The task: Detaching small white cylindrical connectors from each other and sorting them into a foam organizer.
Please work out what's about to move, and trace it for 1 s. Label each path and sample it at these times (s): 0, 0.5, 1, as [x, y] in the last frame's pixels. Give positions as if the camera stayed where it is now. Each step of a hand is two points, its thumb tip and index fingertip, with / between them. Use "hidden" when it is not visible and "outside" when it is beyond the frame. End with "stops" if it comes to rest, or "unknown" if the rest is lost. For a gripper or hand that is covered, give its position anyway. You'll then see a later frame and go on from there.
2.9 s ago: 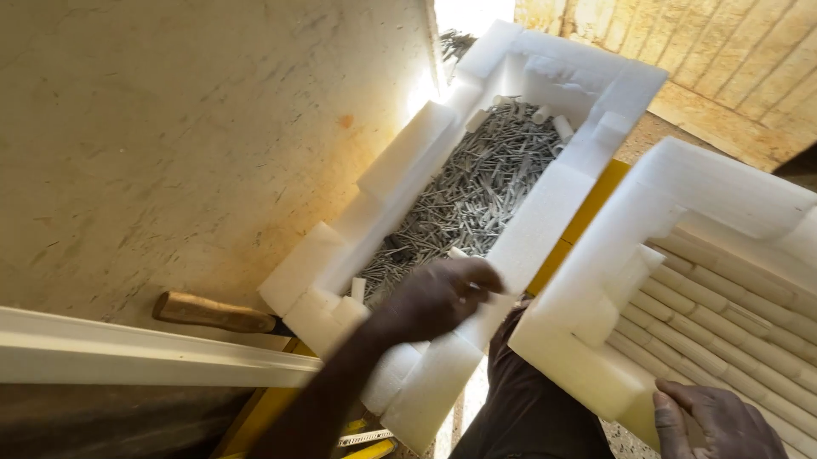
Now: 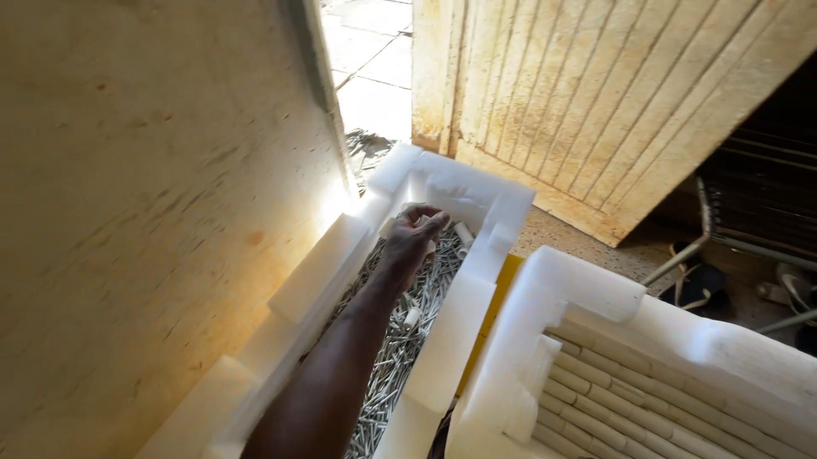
left hand: [443, 214]/[439, 214] [472, 230]/[445, 219] [468, 222]/[455, 222]

